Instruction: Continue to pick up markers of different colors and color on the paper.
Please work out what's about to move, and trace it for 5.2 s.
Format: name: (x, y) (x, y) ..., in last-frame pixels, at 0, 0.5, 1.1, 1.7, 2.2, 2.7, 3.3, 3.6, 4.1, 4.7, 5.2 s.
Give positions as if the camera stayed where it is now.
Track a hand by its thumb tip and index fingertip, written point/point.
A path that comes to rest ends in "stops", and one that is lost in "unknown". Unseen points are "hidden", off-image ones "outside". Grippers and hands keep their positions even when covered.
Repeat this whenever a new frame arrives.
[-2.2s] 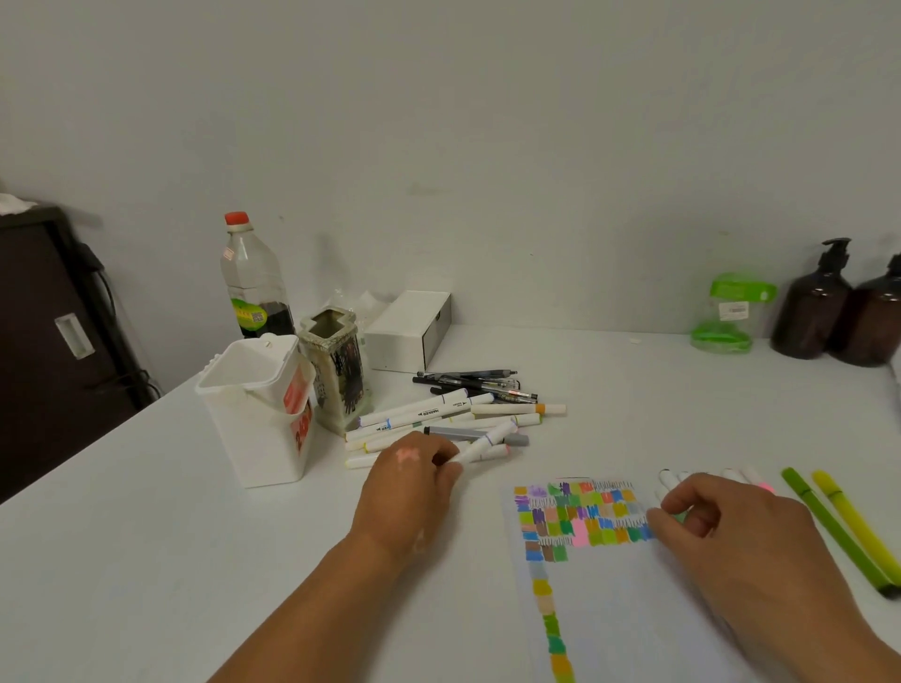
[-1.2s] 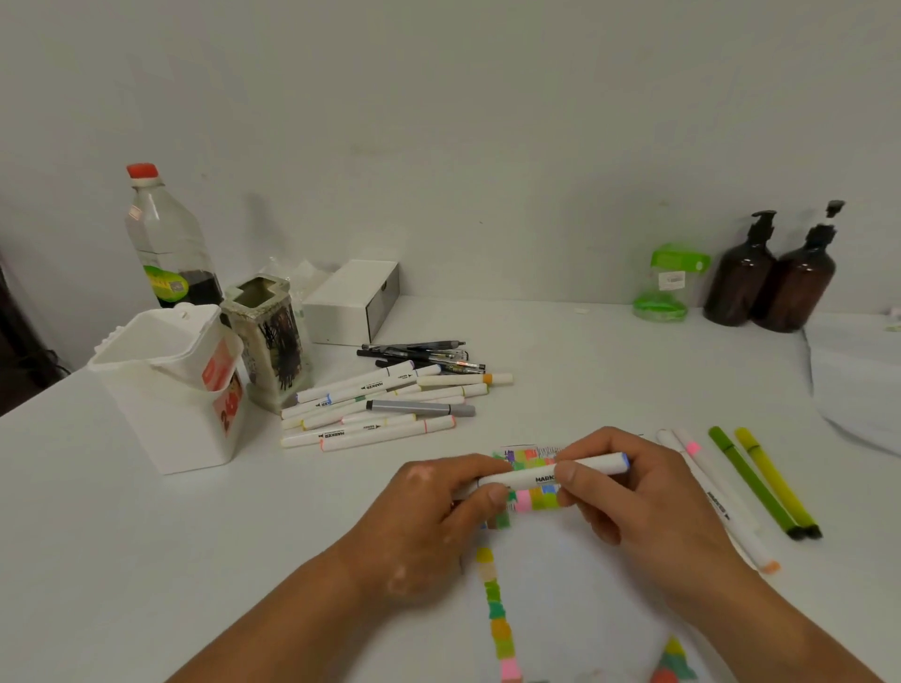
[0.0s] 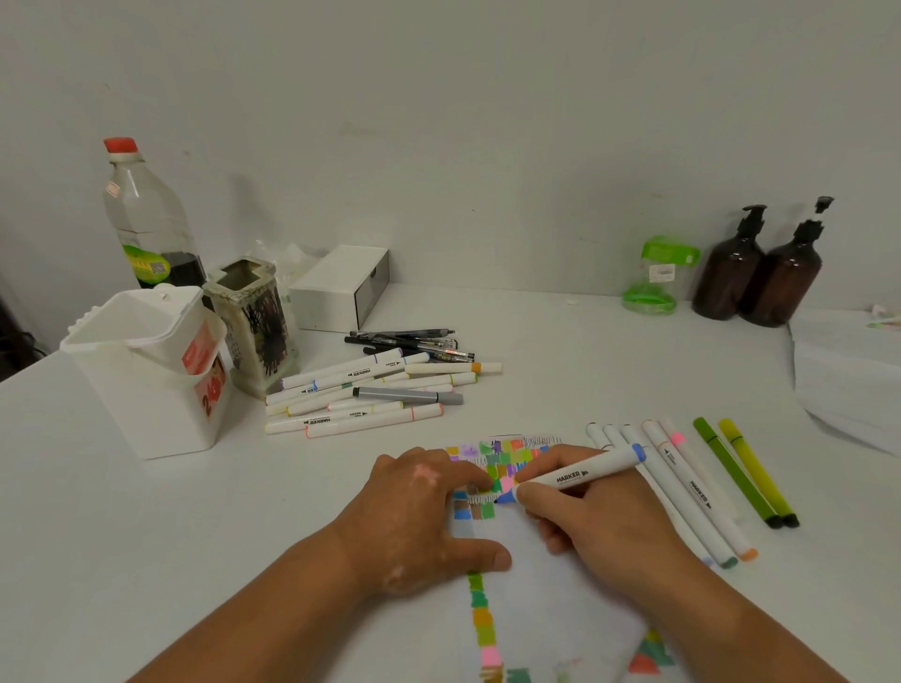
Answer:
white marker with blue ends: (574, 473) (573, 475) (582, 468) (619, 446) (609, 446) (570, 460) (534, 513) (585, 464) (592, 459) (604, 439) (604, 439)
white marker with coral ends: (374, 421) (374, 421) (374, 421) (374, 421) (374, 421) (374, 421) (374, 421) (398, 416) (417, 423) (466, 432) (523, 465)
left hand: (515, 551)/(491, 472) (517, 551)/(492, 470) (518, 553)/(494, 471) (430, 453)/(456, 434) (464, 470)/(483, 462) (473, 468)/(498, 462) (449, 458)/(458, 441) (370, 423)/(384, 404) (392, 433)/(408, 414) (468, 462)/(470, 432) (479, 471)/(498, 464)
right hand: (520, 488)/(518, 487) (524, 491)/(520, 488) (530, 487)/(525, 487) (552, 455)/(554, 460) (548, 459)/(554, 451) (530, 468)/(530, 465) (519, 511)/(520, 492) (582, 476)/(589, 466) (583, 464)/(589, 456) (501, 481)/(511, 459) (539, 469)/(536, 448)

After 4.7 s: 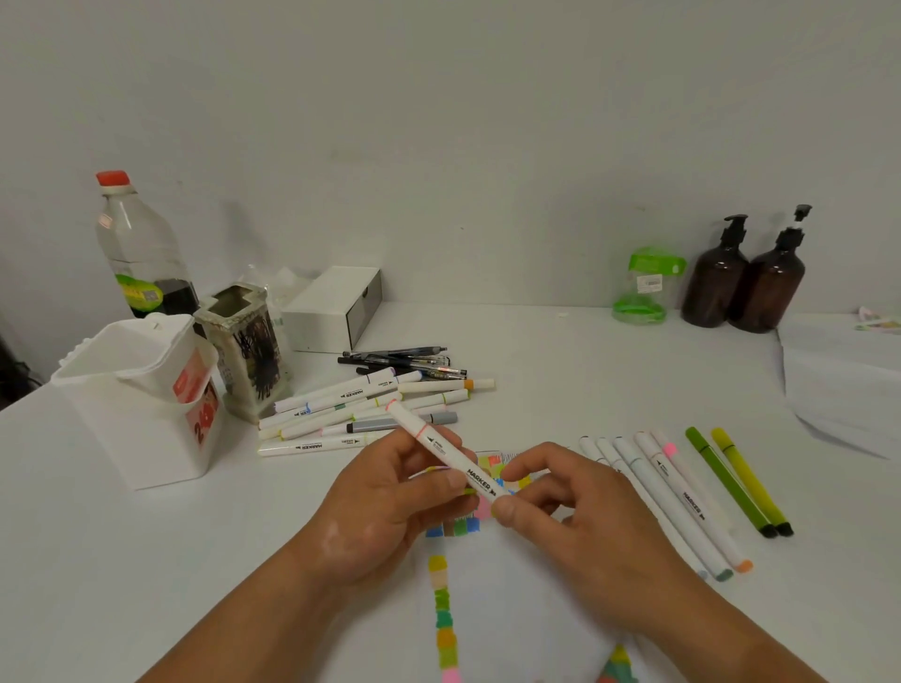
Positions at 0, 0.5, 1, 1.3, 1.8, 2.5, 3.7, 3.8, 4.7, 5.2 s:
white marker with coral ends: (450, 455) (505, 487) (534, 502) (574, 487) (551, 500) (552, 499) (608, 460) (603, 460) (553, 483) (555, 485)
left hand: (459, 483)/(461, 451) (470, 491)/(490, 483) (504, 505)/(515, 509) (500, 559)/(479, 474) (498, 571)/(482, 482) (498, 568)/(481, 482) (408, 458)/(436, 428) (423, 467)/(435, 426) (470, 485)/(503, 471) (462, 469)/(497, 465)
right hand: (492, 501)/(501, 478) (528, 487)/(526, 466) (498, 511)/(501, 497) (538, 486)/(515, 481) (503, 508)/(502, 508) (509, 512)/(508, 513) (550, 453)/(559, 463) (559, 454)/(556, 461) (526, 491)/(520, 482) (511, 479)/(505, 470)

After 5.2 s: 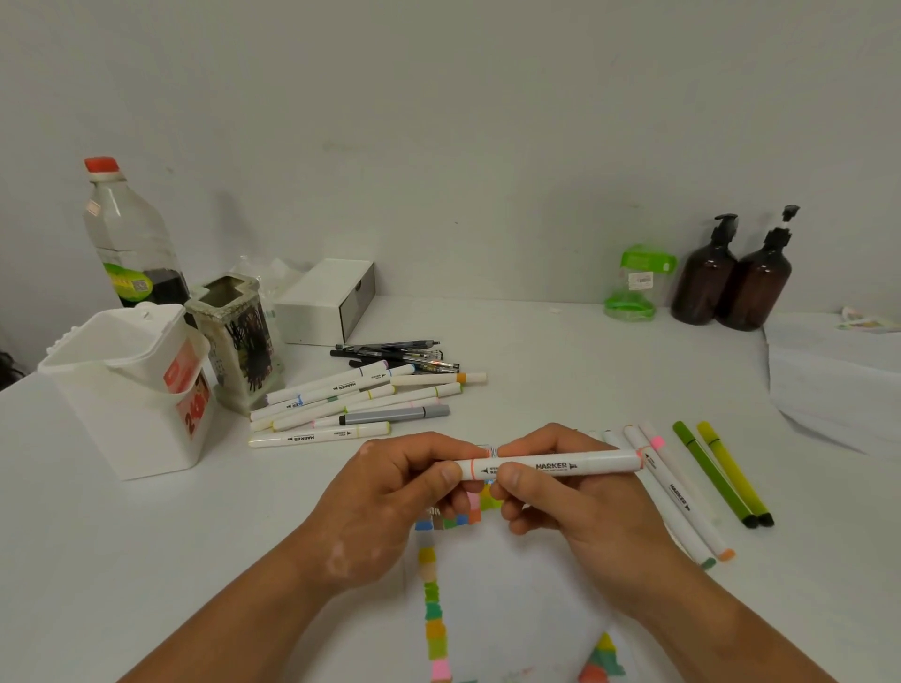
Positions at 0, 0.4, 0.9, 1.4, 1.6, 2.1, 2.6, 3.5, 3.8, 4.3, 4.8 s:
white marker with coral ends: (546, 466) (509, 488) (560, 466) (570, 480) (528, 448) (528, 448) (528, 448) (528, 448) (528, 448) (528, 448) hidden
white marker with yellow ends: (318, 435) (318, 435) (318, 435) (353, 438) (374, 429) (434, 448) (487, 467) (548, 481) (531, 491) (528, 497) (535, 492)
left hand: (454, 460)/(489, 456) (433, 455)/(441, 444) (367, 431)/(374, 413) (336, 434)/(348, 421) (358, 435)/(370, 414) (433, 449)/(437, 437) (459, 479)/(474, 462) (492, 572)/(470, 483) (484, 576)/(470, 483) stops
right hand: (502, 469)/(496, 460) (523, 477)/(510, 486) (555, 479)/(565, 478) (556, 478)/(567, 471) (554, 464)/(567, 464) (491, 497)/(496, 473) (523, 480)/(518, 459) (509, 490)/(501, 487) (500, 509)/(496, 509) (498, 514)/(492, 508) (502, 508)/(499, 508)

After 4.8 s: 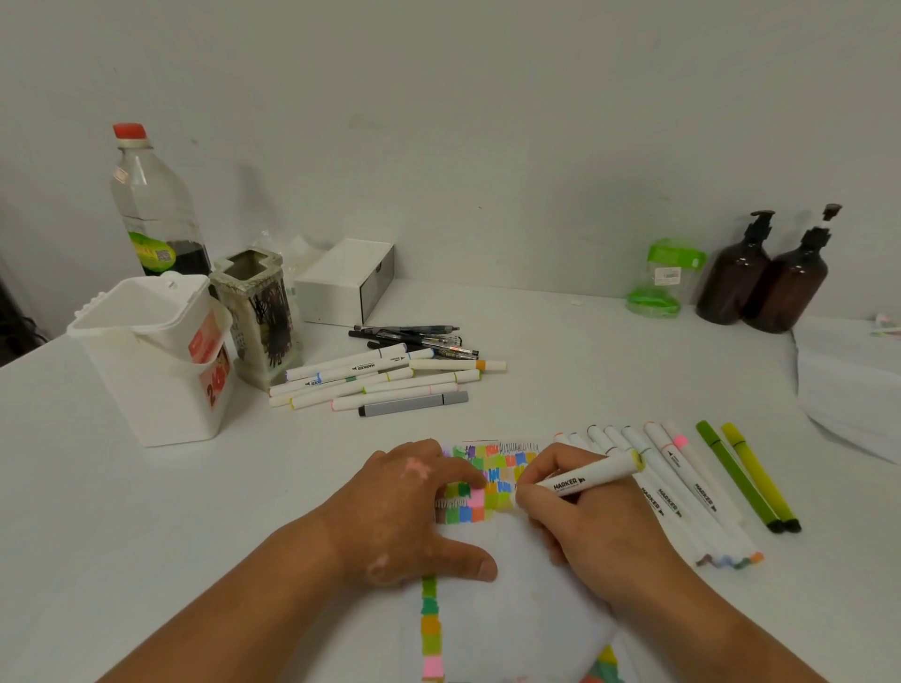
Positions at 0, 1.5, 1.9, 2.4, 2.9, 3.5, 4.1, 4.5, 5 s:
white marker with yellow ends: (577, 480) (627, 439) (577, 459) (555, 480) (594, 481) (649, 479) (663, 463) stops
grey marker: (412, 403) (412, 403) (412, 403) (412, 403) (412, 403) (412, 403) (412, 403) (423, 400) (454, 399)
bunch of white and green markers: (707, 489) (707, 489) (707, 489) (707, 489) (707, 489) (735, 472) (750, 464) (752, 472) (752, 472)
left hand: (502, 562)/(489, 470) (473, 457)/(488, 452) (487, 471)/(513, 462) (473, 457)/(498, 451) (490, 532)/(481, 464) (485, 531)/(478, 472) (489, 526)/(479, 473) (394, 412)/(401, 390) (432, 418)/(433, 414)
right hand: (523, 497)/(520, 496) (585, 439)/(592, 447) (551, 464)/(554, 463) (610, 458)/(547, 457) (590, 498)/(608, 489) (630, 464)/(705, 423) (637, 440)/(729, 423) (585, 433)/(650, 374) (510, 515)/(515, 513)

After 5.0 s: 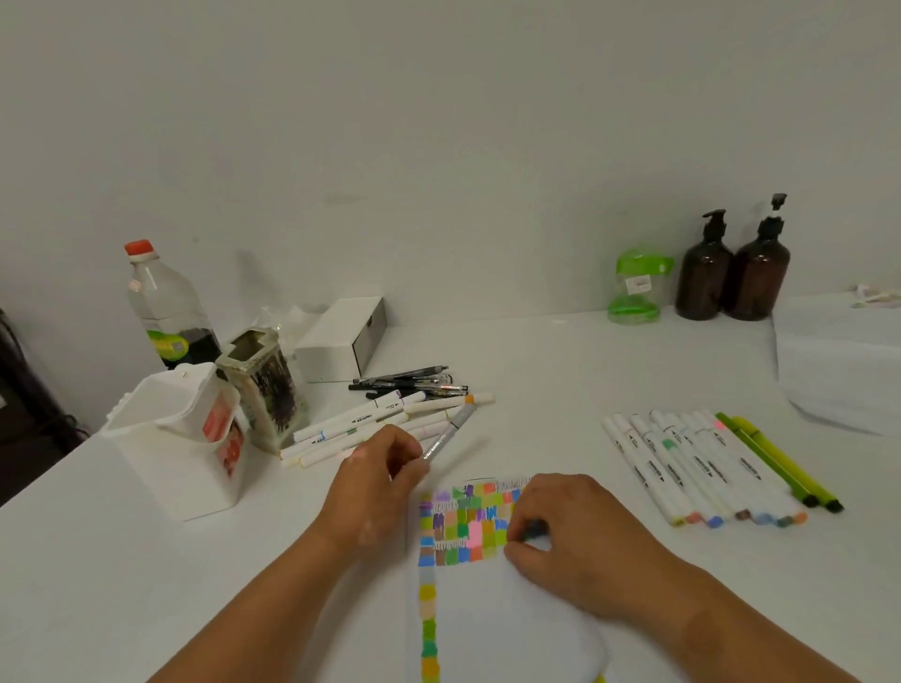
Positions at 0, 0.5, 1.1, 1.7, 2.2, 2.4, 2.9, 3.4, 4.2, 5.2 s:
grey marker: (442, 438) (451, 475) (507, 497) (551, 491) (535, 510) (537, 510) (540, 511) (543, 505) (578, 465) (529, 481)
left hand: (423, 458)/(423, 455) (458, 485)/(447, 469) (480, 504)/(489, 514) (505, 584)/(487, 491) (498, 575)/(483, 495) (496, 576)/(481, 495) (496, 576)/(483, 493) (496, 577)/(483, 497) (433, 488)/(445, 453) (460, 493)/(478, 488)
right hand: (501, 540)/(508, 537) (490, 503)/(494, 487) (481, 507)/(489, 501) (510, 501)/(509, 514) (500, 524)/(498, 528) (504, 528)/(501, 530) (508, 526)/(506, 533) (511, 524)/(509, 530) (539, 465)/(537, 475) (507, 477)/(503, 478)

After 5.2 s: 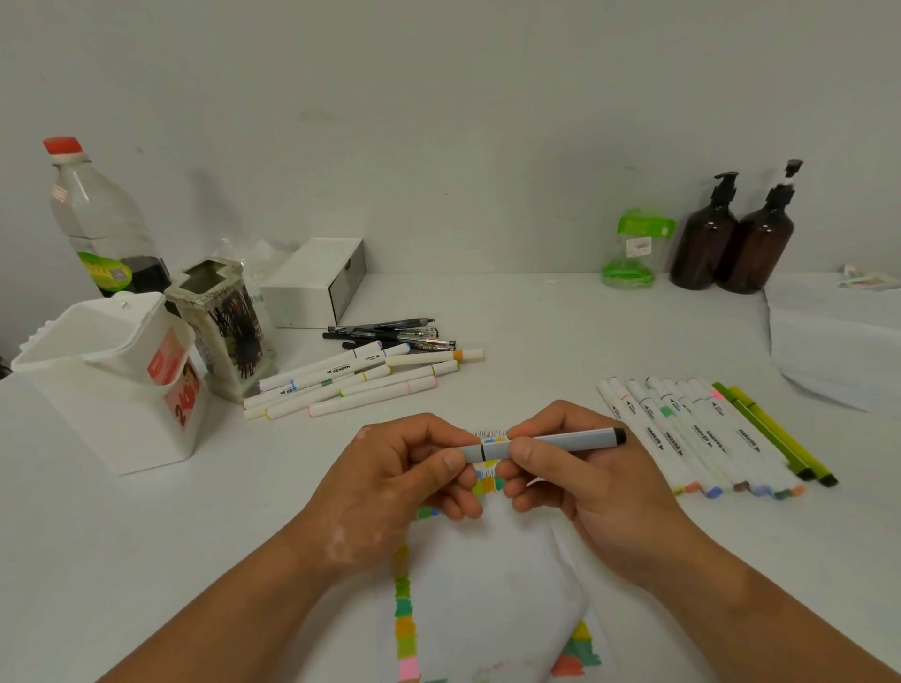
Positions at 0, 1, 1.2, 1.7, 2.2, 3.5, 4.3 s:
grey marker: (538, 445) (592, 444) (600, 440) hidden hidden (592, 423) (592, 423)
white marker with pink ends: (372, 396) (385, 399) (394, 417) (417, 383) (476, 424) (540, 471) (559, 462)
left hand: (454, 455)/(474, 451) (351, 411)/(351, 389) (362, 411)/(360, 401) (428, 419)/(430, 398) (413, 422)/(415, 403) (506, 487)/(513, 475) (501, 556)/(483, 458)
right hand: (515, 441)/(508, 441) (597, 448)/(612, 460) (611, 449)/(624, 461) (514, 455)/(519, 448) (533, 431)/(542, 422) (499, 483)/(512, 479) (498, 487)/(503, 484)

